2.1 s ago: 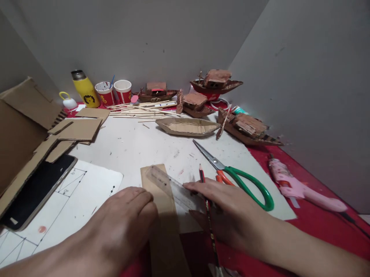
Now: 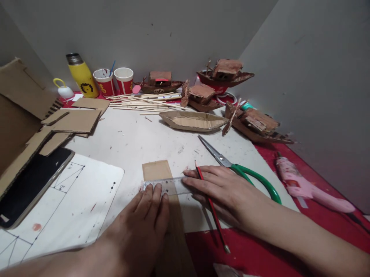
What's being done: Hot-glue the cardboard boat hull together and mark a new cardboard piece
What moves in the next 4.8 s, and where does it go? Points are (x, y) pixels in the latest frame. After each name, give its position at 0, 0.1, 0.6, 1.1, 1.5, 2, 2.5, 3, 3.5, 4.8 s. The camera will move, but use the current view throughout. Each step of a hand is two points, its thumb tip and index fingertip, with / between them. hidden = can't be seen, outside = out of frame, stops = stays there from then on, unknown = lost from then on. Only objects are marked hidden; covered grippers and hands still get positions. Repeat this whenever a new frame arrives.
clear plastic ruler: (175, 186) (175, 186) (171, 187) (171, 187) (171, 188) (173, 187) (196, 177) (172, 189) (168, 190) (165, 187)
red pencil: (212, 206) (231, 210) (189, 152) (188, 152) (188, 154) (217, 192) (238, 208) (200, 229) (187, 221) (195, 205)
long cardboard strip: (173, 218) (173, 218) (173, 218) (173, 218) (173, 218) (173, 218) (163, 216) (172, 225) (170, 221) (169, 216)
left hand: (167, 229)/(167, 197) (166, 228)/(167, 197) (168, 227)/(169, 197) (167, 229)/(168, 199) (169, 229)/(168, 198) (169, 228)/(169, 198) (148, 185)/(150, 163) (146, 184)/(148, 168) (151, 191)/(159, 177) (127, 161)/(135, 152)
right hand: (203, 192)/(183, 181) (207, 190)/(187, 177) (161, 163)/(165, 170) (160, 166)/(166, 173) (161, 169)/(166, 176) (186, 182)/(176, 174) (215, 195)/(204, 175) (186, 211)/(177, 190) (176, 208)/(166, 187) (188, 218)/(177, 194)

